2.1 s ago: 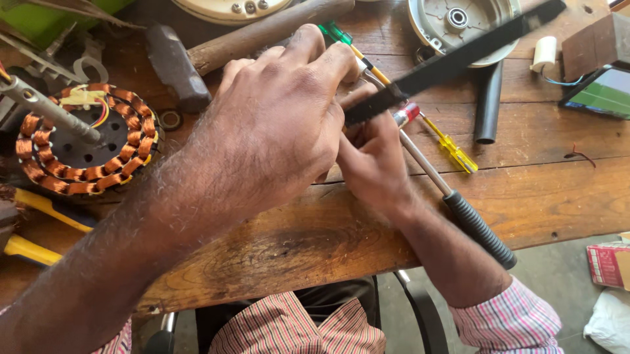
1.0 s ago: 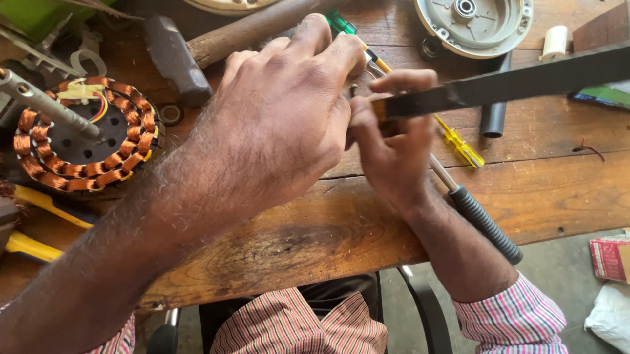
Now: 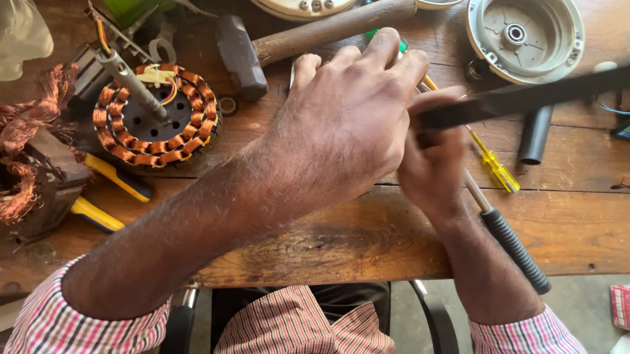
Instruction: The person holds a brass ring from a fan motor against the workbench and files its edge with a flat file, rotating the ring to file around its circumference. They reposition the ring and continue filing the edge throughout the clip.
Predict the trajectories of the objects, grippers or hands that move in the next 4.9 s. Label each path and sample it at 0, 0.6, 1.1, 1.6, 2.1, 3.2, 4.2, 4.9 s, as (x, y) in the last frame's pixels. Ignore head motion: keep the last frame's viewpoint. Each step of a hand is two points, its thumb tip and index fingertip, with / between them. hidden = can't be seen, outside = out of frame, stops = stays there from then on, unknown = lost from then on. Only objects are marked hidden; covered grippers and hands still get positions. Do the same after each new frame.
flat orange file blade with black taped handle: (507, 101) (514, 133) (506, 135) (527, 131) (515, 135) (513, 108) (528, 108) (523, 110)
left hand: (403, 113)/(410, 70) (393, 119)/(399, 79) (395, 119)/(402, 76) (393, 124)/(405, 74) (392, 121)/(406, 75) (398, 130)/(403, 79) (386, 122)/(400, 86) (390, 122)/(398, 83)
right hand: (405, 118)/(418, 113) (401, 126)/(419, 116) (408, 125)/(422, 120) (418, 120)/(439, 114) (414, 119)/(427, 118) (405, 116)/(419, 101) (402, 116)/(424, 108) (403, 124)/(417, 115)

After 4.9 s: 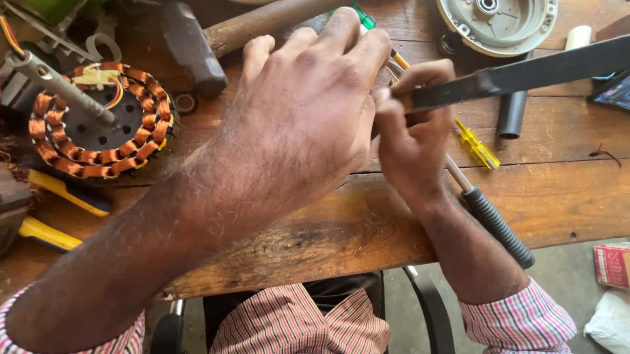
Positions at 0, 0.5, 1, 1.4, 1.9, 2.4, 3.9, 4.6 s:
brass ring: hidden hidden hidden hidden hidden (339, 96) (303, 203) (302, 200)
flat orange file blade with black taped handle: (502, 80) (505, 86) (507, 76) (483, 66) (490, 97) (493, 93) (477, 123) (477, 113)
left hand: (363, 103)/(368, 59) (359, 103)/(365, 64) (365, 107)/(370, 65) (362, 102)/(372, 63) (375, 115)/(383, 70) (316, 167)/(355, 63) (391, 81)/(353, 97) (391, 82)/(359, 99)
right hand: (380, 104)/(393, 93) (378, 104)/(390, 99) (380, 104)/(389, 90) (368, 99)/(379, 84) (355, 104)/(396, 78) (367, 93)/(392, 77) (385, 106)/(404, 102) (377, 113)/(392, 89)

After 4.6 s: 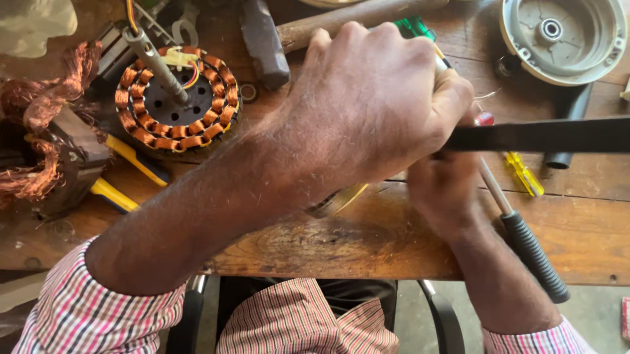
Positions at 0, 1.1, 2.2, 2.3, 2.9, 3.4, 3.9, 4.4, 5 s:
brass ring: (341, 200) hidden hidden hidden (413, 87) (406, 87) hidden hidden hidden
flat orange file blade with black taped handle: (532, 137) (556, 148) (529, 179) (525, 177) (469, 198) (473, 196) (597, 94) (532, 117) hidden
left hand: (450, 95)/(411, 109) (437, 110)/(400, 100) (433, 113)/(383, 101) (431, 117)/(398, 90) (378, 139)/(417, 80) (372, 91)/(374, 40) (413, 92)/(403, 73) (439, 121)/(456, 68) (454, 112)/(450, 87)
right hand: (424, 125)/(444, 103) (526, 119)/(552, 110) (480, 99)/(466, 79) (475, 98)/(459, 77) (419, 106)/(433, 77) (433, 89)/(437, 73) (540, 91)/(519, 92) (411, 130)/(464, 99) unknown

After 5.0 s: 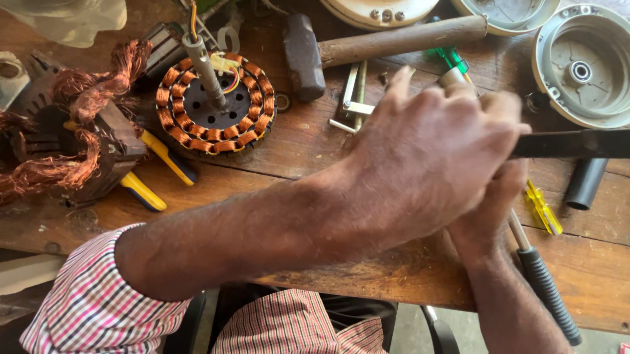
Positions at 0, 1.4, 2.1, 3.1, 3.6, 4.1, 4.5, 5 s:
left hand: (481, 144)/(479, 119) (498, 153)/(498, 123) (502, 150)/(505, 111) (499, 150)/(502, 111) (507, 149)/(508, 108) (506, 143)/(500, 106) (508, 146)/(500, 107) (509, 141)/(499, 104)

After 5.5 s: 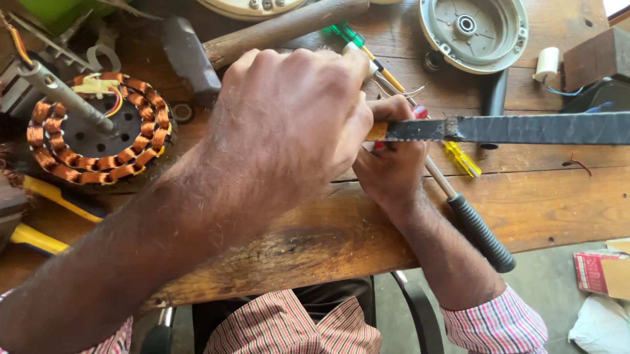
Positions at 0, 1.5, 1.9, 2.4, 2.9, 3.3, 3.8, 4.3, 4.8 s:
brass ring: hidden (288, 110) (295, 123) (304, 127) (302, 124) (306, 128) (307, 127) (314, 130) (331, 167)
flat orange file blade with black taped handle: (477, 129) (436, 123) (446, 125) (454, 120) (445, 116) (460, 127) (487, 143) (492, 155) (507, 140)
left hand: (363, 104)/(344, 88) (282, 135)/(259, 154) (305, 146)/(289, 122) (315, 152)/(298, 135) (312, 147)/(293, 132) (316, 155)/(302, 134) (317, 153)/(303, 132) (326, 164)/(316, 139) (335, 206)/(326, 185)
right hand: (340, 130)/(366, 118) (347, 123)/(358, 114) (382, 110)/(404, 101) (377, 116)/(397, 109) (372, 110)/(390, 109) (400, 105)/(423, 107) (420, 115)/(460, 115) (423, 117)/(460, 118) (453, 99)/(483, 99)

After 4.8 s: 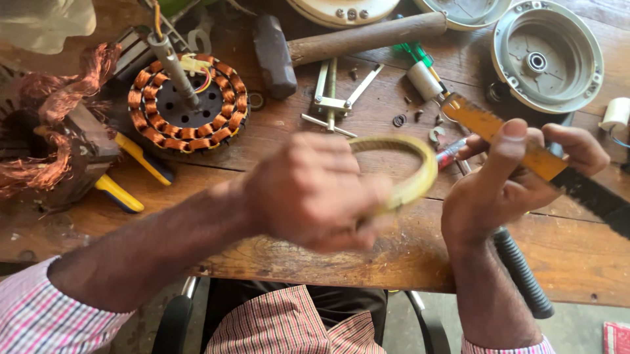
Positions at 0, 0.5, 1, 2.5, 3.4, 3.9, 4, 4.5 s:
brass ring: (386, 177) (340, 190) (340, 189) (330, 196) stops
flat orange file blade with black taped handle: (571, 183) (554, 167) (537, 181) (453, 291) (456, 283) (458, 286) (453, 278) (451, 282)
left hand: (384, 216)/(377, 194) (345, 268)/(363, 225) (380, 248)/(381, 153) (379, 247)/(369, 153) (374, 248)/(364, 150) (374, 249)/(361, 148) (375, 251)/(362, 150) (371, 245)/(361, 147)
right hand: (519, 133)/(550, 139) (493, 129)/(521, 132) (460, 139)/(469, 141) (409, 223)/(425, 230) (410, 213)/(420, 220) (410, 214)/(419, 224) (408, 213)/(416, 221) (405, 210)/(414, 220)

